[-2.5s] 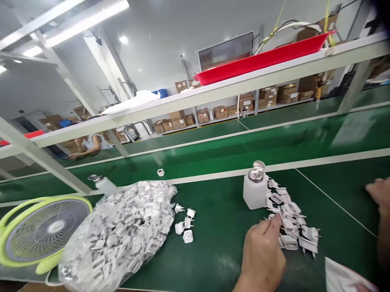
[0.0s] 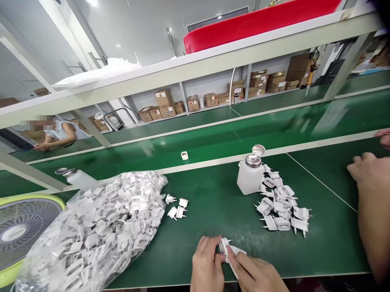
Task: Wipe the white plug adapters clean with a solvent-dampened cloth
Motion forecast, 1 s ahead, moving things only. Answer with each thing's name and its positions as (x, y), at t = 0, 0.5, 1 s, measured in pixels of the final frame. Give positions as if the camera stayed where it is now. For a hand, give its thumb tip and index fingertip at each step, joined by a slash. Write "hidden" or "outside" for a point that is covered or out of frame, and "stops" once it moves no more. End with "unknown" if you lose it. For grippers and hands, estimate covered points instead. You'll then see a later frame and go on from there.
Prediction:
white cleaning cloth: (236, 255) (227, 244) (237, 261)
right hand: (244, 265)/(225, 251) (239, 250)/(222, 237) (249, 271)/(226, 257)

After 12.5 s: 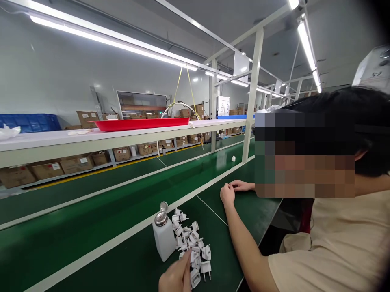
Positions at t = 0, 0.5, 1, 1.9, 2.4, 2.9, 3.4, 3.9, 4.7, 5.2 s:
white cleaning cloth: hidden outside (183, 220) (184, 211) (164, 220) (163, 222) outside outside outside outside
right hand: (219, 188)/(218, 184) (208, 186)/(207, 184) (181, 230)/(177, 222) (186, 206)/(187, 212) (172, 226)/(164, 225) (172, 224)/(163, 225) (173, 287)/outside outside unknown

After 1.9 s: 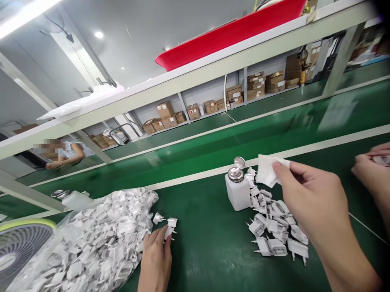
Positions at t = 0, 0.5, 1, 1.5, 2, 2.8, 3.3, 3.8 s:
white cleaning cloth: (269, 170) (237, 172) (236, 174) (246, 253) (250, 266) (232, 261) (222, 258) (228, 263)
white plug adapter: (169, 232) (190, 249) (219, 260) (219, 263) (219, 263) (220, 264) (217, 262) (217, 261)
white plug adapter: (171, 242) (178, 245) (203, 250) (200, 249) (177, 246) stops
left hand: (167, 233)/(170, 227) (185, 249)/(189, 246) (215, 259)/(219, 252) (197, 249)/(199, 239) (210, 270)/(207, 244) (207, 274)/(221, 259) stops
right hand: (275, 164)/(272, 172) (249, 182)/(237, 177) (250, 181)/(236, 176) (249, 239)/(246, 245) (249, 256)/(243, 250) unknown

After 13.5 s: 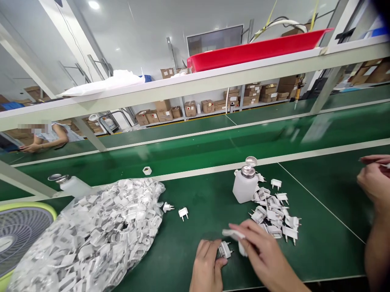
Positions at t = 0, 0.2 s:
white cleaning cloth: (236, 238) (228, 248)
right hand: (242, 233)/(227, 223) (237, 256)/(220, 245)

